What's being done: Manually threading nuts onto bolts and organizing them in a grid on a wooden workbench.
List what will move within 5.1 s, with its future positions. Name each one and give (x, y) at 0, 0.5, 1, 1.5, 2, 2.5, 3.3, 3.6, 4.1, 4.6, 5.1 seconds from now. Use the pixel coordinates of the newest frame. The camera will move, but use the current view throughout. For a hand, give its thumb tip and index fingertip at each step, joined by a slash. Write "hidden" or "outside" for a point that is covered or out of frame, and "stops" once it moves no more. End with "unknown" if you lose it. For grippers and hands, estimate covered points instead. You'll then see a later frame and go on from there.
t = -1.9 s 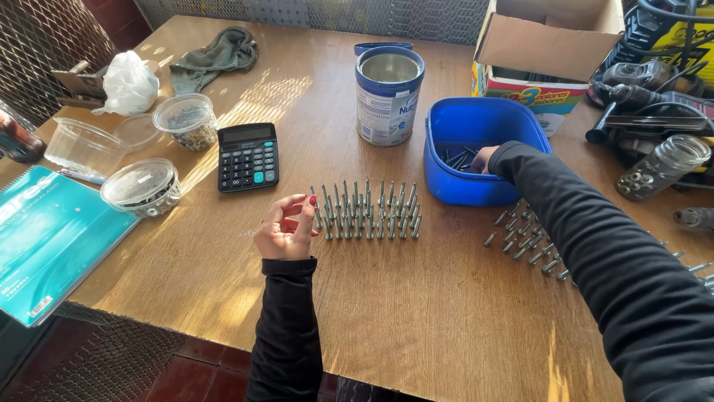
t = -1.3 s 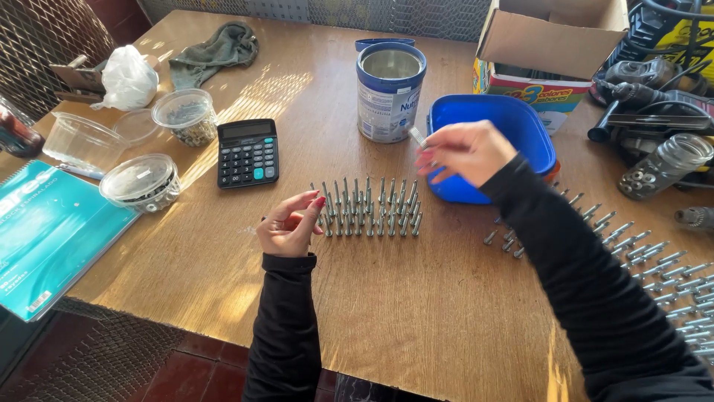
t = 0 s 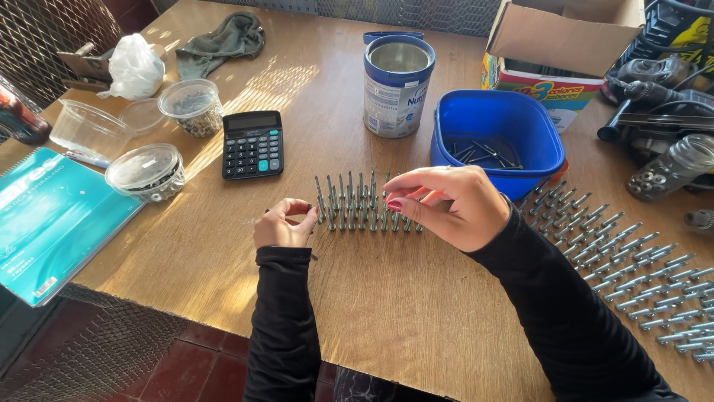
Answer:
yellow tester screwdriver: (286, 229) (287, 229) (290, 232) (208, 220) (189, 224) stops
silver bolt: hidden hidden hidden hidden hidden hidden (463, 155) (445, 209) (436, 237) (419, 234) (416, 230)
left hand: (316, 212)/(306, 210) (320, 215)/(313, 213) (297, 235)/(281, 234) (208, 235)/(200, 236) (289, 144)/(276, 134) (391, 174)/(385, 163) (428, 191)/(425, 183) (444, 210)/(443, 204) (435, 241)/(435, 234) (416, 232)/(417, 227) (418, 227)/(414, 219)
right hand: (396, 204)/(386, 191) (395, 204)/(388, 191) (414, 196)/(405, 179) (473, 174)/(466, 155) (481, 169)/(480, 153) (498, 178)/(487, 170) (480, 143)/(470, 137) (451, 201)/(444, 194) (466, 196)/(458, 193) (473, 196)/(463, 191) (479, 198)/(470, 194)

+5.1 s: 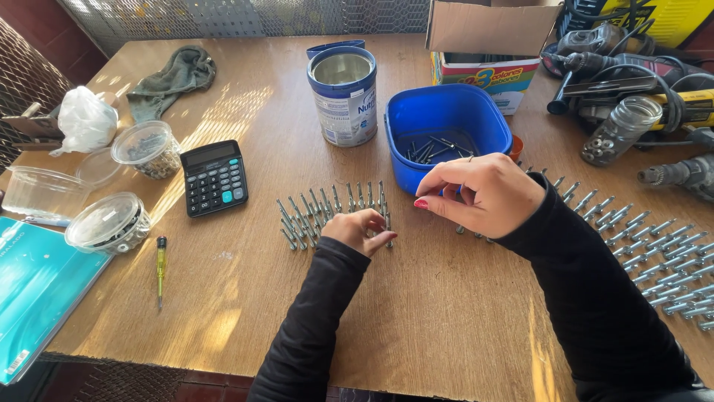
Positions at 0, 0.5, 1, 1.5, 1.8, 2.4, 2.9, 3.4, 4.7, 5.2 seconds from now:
silver bolt: hidden hidden hidden hidden (425, 136) (373, 209) (363, 237) (374, 238) stops
left hand: (390, 232)/(385, 225) (371, 204)/(367, 209) (378, 208)/(369, 212) (379, 210)/(371, 211) (375, 204)/(370, 198) (377, 211)/(370, 202) (359, 234)/(358, 224) (373, 236)/(374, 229) (360, 208)/(357, 201) (361, 211)/(358, 204)
right hand: (428, 199)/(420, 197) (432, 140)/(431, 137) (455, 170)/(446, 166) (448, 156)/(449, 153) (426, 135)/(423, 129) (380, 218)/(379, 209) (399, 220)/(393, 214) (407, 215)/(402, 209) (445, 157)/(442, 148) (455, 173)/(452, 161)

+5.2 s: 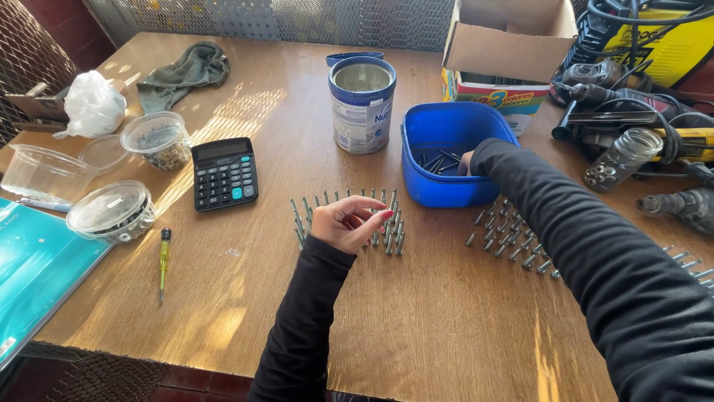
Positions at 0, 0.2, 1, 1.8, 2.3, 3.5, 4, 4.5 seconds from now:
silver bolt: hidden hidden (414, 195) (383, 239) (376, 241) stops
left hand: (387, 215)/(383, 208) (387, 214)/(383, 208) (380, 211)/(375, 200) (376, 224)/(369, 214) (374, 237)/(372, 232) (376, 229)/(373, 225) (374, 219)/(367, 217) (377, 218)/(371, 219)
right hand: (465, 187)/(462, 176) (464, 187)/(463, 177) (414, 192)/(411, 190) (378, 236)/(372, 229) (407, 204)/(397, 188) (433, 188)/(423, 173) (450, 179)/(447, 170) (456, 194)/(455, 184)

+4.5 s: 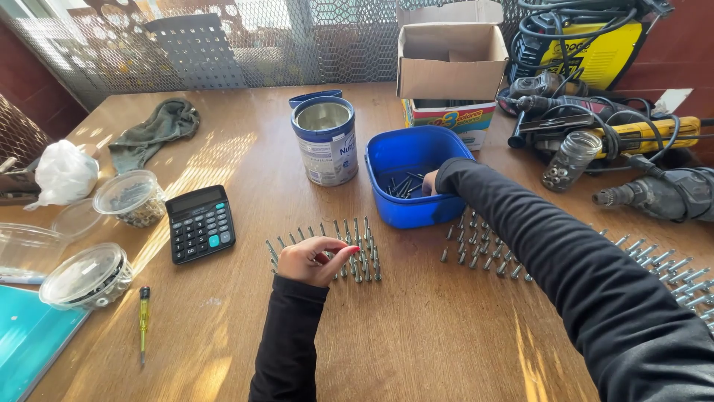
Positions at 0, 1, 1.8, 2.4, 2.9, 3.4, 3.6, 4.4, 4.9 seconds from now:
silver bolt: hidden (373, 187) (351, 249) (348, 275) stops
left hand: (351, 245)/(345, 247) (348, 243)/(342, 235) (336, 247)/(330, 241) (348, 270)/(346, 264) (346, 271)/(346, 264) (342, 251)/(340, 247) stops
right hand: (429, 211)/(427, 201) (387, 167)/(380, 163) (372, 215)/(363, 209) (399, 202)/(385, 198) (400, 205)/(387, 202) (401, 187)/(392, 178) (409, 169)/(403, 161) (443, 190)/(439, 186) (425, 179)/(419, 164)

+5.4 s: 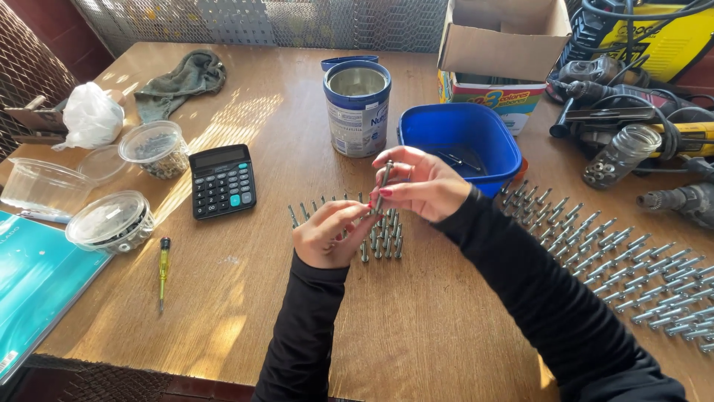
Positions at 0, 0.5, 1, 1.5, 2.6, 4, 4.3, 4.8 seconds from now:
silver bolt: (383, 186) (355, 210) (349, 253) (353, 252) (347, 252) stops
silver bolt: hidden hidden hidden hidden hidden hidden (424, 143) (360, 241)
left hand: (373, 212)/(369, 209) (344, 212)/(340, 207) (346, 242)/(348, 239) (351, 240)/(353, 239) (347, 207)/(341, 204) (348, 211)/(342, 208) (351, 212)/(345, 205) (360, 229)/(353, 219)
right hand: (387, 192)/(374, 162) (362, 213)/(360, 193) (396, 188)/(391, 166) (405, 189)/(399, 173) (467, 187)/(461, 178) (465, 181)/(462, 169) (430, 155)/(434, 135) (370, 252)/(371, 228)

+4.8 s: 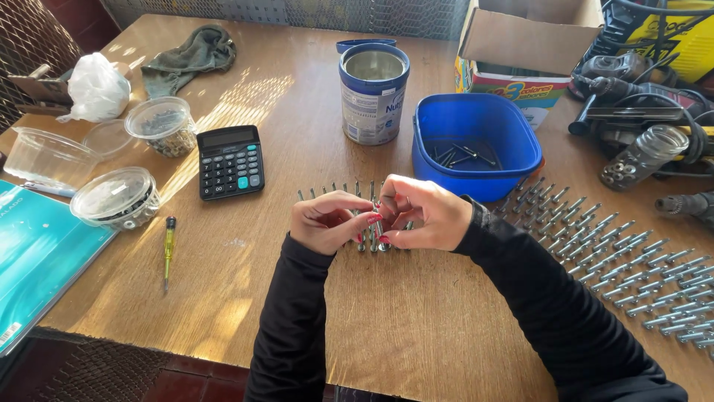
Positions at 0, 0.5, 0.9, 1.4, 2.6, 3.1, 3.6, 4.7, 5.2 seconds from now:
silver bolt: (379, 229) (355, 246) (348, 242) stops
silver bolt: hidden hidden hidden hidden hidden hidden (378, 169) (352, 212) (329, 245)
left hand: (378, 217)/(372, 206) (350, 242)/(341, 233) (350, 238)/(348, 231) (347, 239)/(348, 233) (349, 202)/(338, 196) (348, 203)/(340, 198) (354, 201)/(346, 183) (354, 223)/(346, 212) (335, 241)/(333, 232)
right hand: (387, 241)/(390, 216) (398, 245)/(389, 214) (417, 241)/(397, 213) (419, 245)/(399, 222) (454, 184)/(451, 171) (453, 165)/(454, 159) (391, 181)/(398, 168) (355, 228)/(360, 199) (386, 206)/(377, 179)

